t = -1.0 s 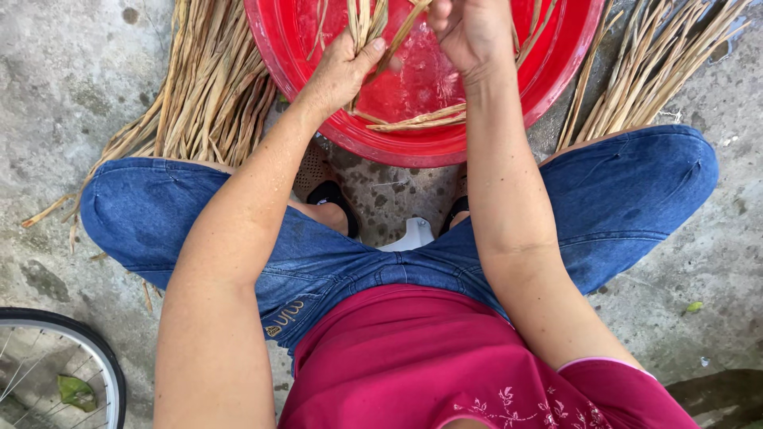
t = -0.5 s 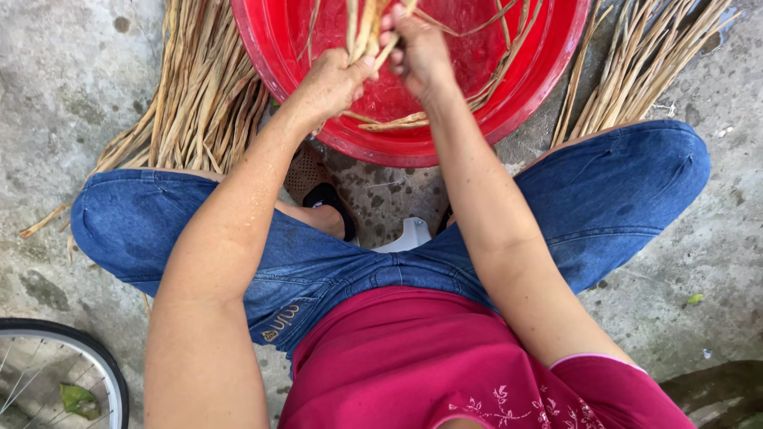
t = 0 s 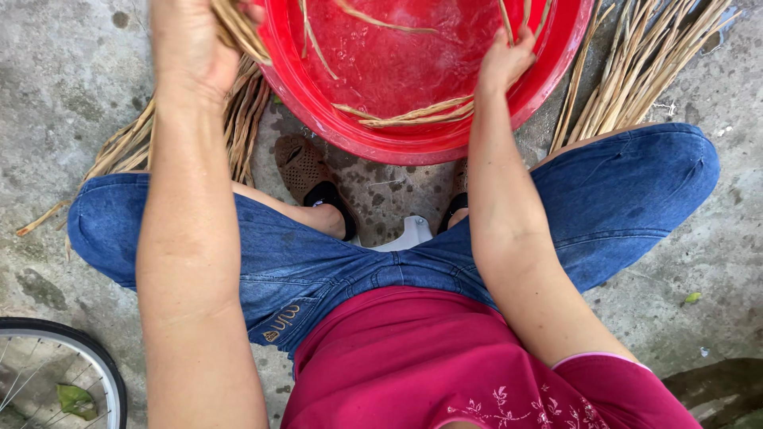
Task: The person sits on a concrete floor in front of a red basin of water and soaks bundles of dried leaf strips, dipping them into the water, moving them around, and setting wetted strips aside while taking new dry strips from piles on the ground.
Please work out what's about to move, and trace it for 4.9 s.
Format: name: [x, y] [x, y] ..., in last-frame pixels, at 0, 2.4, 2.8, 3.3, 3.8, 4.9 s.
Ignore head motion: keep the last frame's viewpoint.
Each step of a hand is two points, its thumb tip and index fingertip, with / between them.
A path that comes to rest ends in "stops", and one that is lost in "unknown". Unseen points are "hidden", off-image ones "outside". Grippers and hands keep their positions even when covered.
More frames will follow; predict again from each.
bundle of tan leaf strips: [236, 26] [257, 26] outside [312, 3] [273, 7] hidden
left hand: outside outside [342, 34]/[337, 19] outside [292, 2]/outside unknown
right hand: [509, 8]/[532, 7] [367, 68]/[374, 45] [343, 59]/[353, 57] [442, 6]/[440, 13] [368, 122]/[375, 98] [479, 15]/outside

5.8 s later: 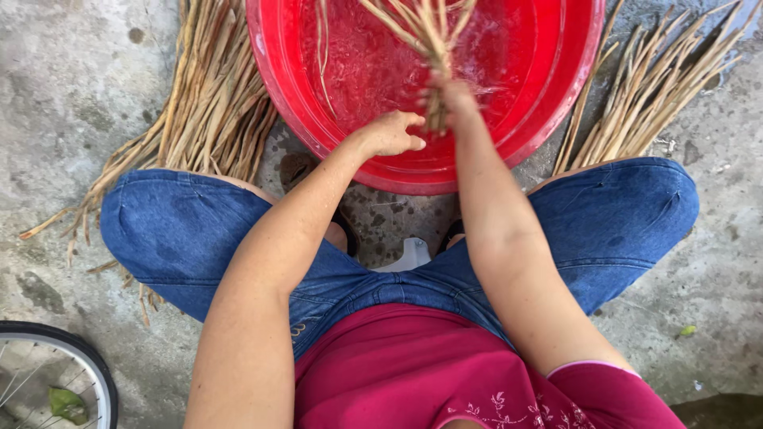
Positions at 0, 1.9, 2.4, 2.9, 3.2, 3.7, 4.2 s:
bundle of tan leaf strips: [434, 48] [593, 190] hidden hidden hidden hidden hidden
bundle of tan leaf strips: hidden hidden hidden hidden hidden [191, 89] [118, 66]
left hand: [425, 140]/[420, 108] outside unknown
right hand: [430, 59]/[424, 72] [570, 211]/[569, 215] [628, 145]/[630, 145] outside [509, 48]/[508, 22] [514, 55]/[515, 27] [491, 39]/[493, 4]

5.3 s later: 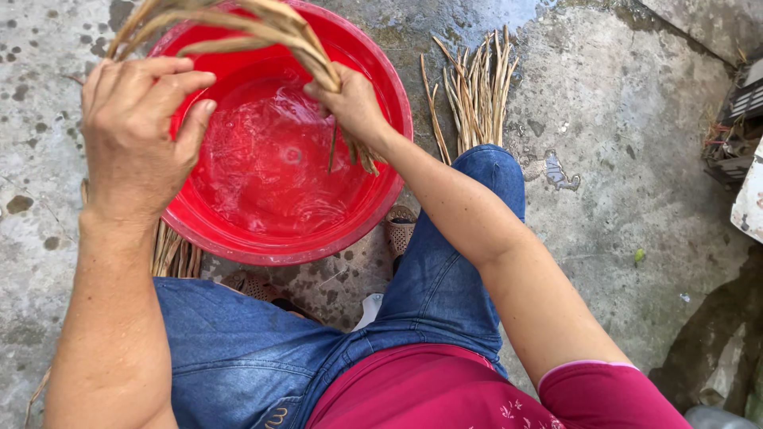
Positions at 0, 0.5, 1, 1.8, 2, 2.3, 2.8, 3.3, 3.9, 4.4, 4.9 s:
bundle of tan leaf strips: [280, 30] [302, 62] [284, 120] [260, 167] [237, 175] [202, 186] [249, 94] [317, 126] [301, 143] [301, 164] [301, 164]
long flat tan leaf strip: hidden hidden hidden hidden hidden hidden hidden hidden hidden [336, 104] [308, 116]
left hand: [201, 115]/[200, 93] [158, 133]/[153, 117] [177, 150]/[169, 134] [189, 164]/[183, 139] [193, 172]/[183, 146] [212, 151]/[197, 144] [158, 101]/[186, 101] [203, 128]/[200, 122] [208, 140]/[196, 130] [267, 169]/[251, 149] [263, 163]/[259, 174]
right hand: [308, 90]/[311, 86] [329, 107]/[345, 87] [322, 167]/[323, 157] [304, 234]/[306, 234] [286, 238]/[284, 234] [255, 230]/[262, 227] [310, 94]/[303, 101] [327, 154]/[328, 157] [328, 139]/[345, 140] [330, 109]/[329, 109] [284, 129]/[272, 139]

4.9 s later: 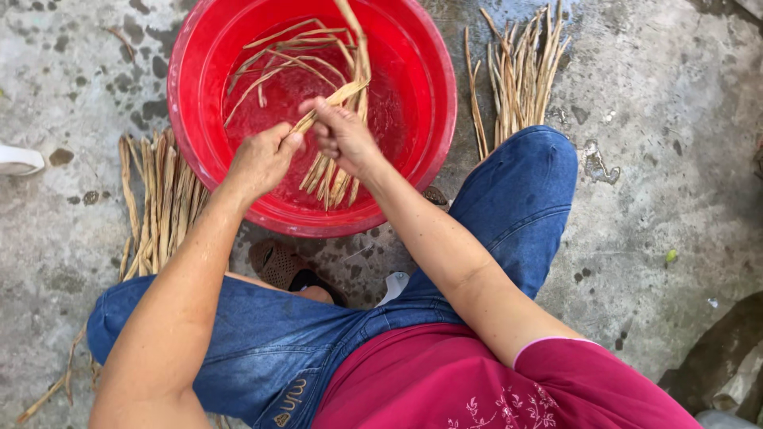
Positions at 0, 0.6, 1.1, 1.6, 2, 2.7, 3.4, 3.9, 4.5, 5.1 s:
long flat tan leaf strip: [348, 89] [319, 95] [320, 39] [319, 96] [278, 56] [290, 89] [258, 116] [277, 113] [109, 163] [272, 113]
left hand: [300, 135]/[295, 146] [240, 153]/[238, 175] [223, 133]/[238, 134] [240, 150]/[239, 178] [154, 143]/[171, 133] [168, 131]/[180, 149] [270, 146]/[277, 141] [284, 147]/[298, 162] [113, 116]/[105, 127] [274, 147]/[279, 164]
right hand: [323, 101]/[310, 111] [388, 37]/[383, 42] [370, 41]/[338, 65] [358, 39]/[351, 67] [453, 20]/[415, 32] [419, 49]/[402, 65] [343, 129]/[359, 131] [296, 114]/[291, 130] [379, 72]/[372, 85] [289, 121]/[284, 129]

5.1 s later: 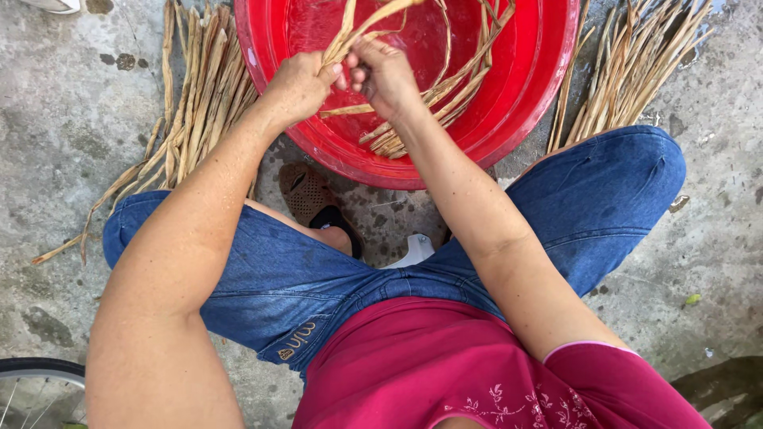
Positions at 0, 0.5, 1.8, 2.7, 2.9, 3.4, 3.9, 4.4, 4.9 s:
long flat tan leaf strip: [346, 24] hidden hidden [284, 8] [303, 18] [343, 41] [337, 36] [331, 31] hidden
left hand: [338, 66]/[337, 86] outside/[167, 4] outside [267, 21]/[261, 29] unknown
right hand: [360, 39]/[352, 46] [480, 0]/outside [498, 15]/[494, 23] [375, 58]/[382, 62] [461, 43]/[465, 36] [353, 58]/[337, 76] [418, 117]/[422, 111] [344, 63]/[357, 59] [440, 47]/[439, 51]

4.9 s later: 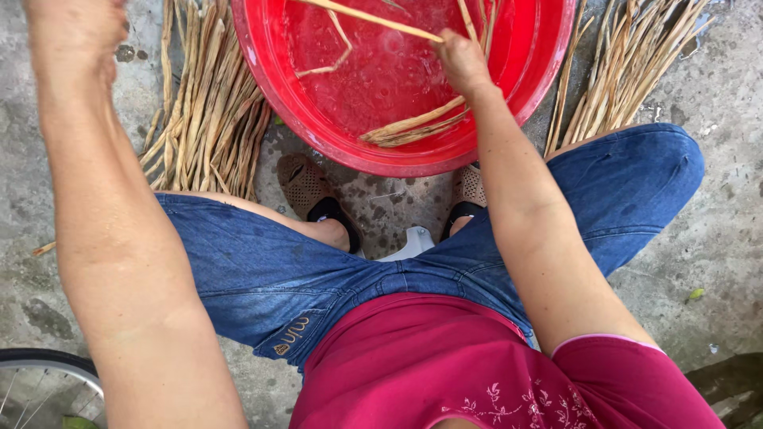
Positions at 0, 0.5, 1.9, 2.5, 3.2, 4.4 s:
long flat tan leaf strip: hidden hidden hidden outside [353, 39] [283, 9]
left hand: outside outside outside [270, 14]/[261, 11] [343, 95]/[338, 93] [298, 39]/[294, 32]
right hand: [437, 40]/[436, 44] [397, 115]/[407, 102] [431, 33]/[436, 23] [404, 91]/[410, 86] [354, 67]/[354, 72] [399, 97]/[402, 100]

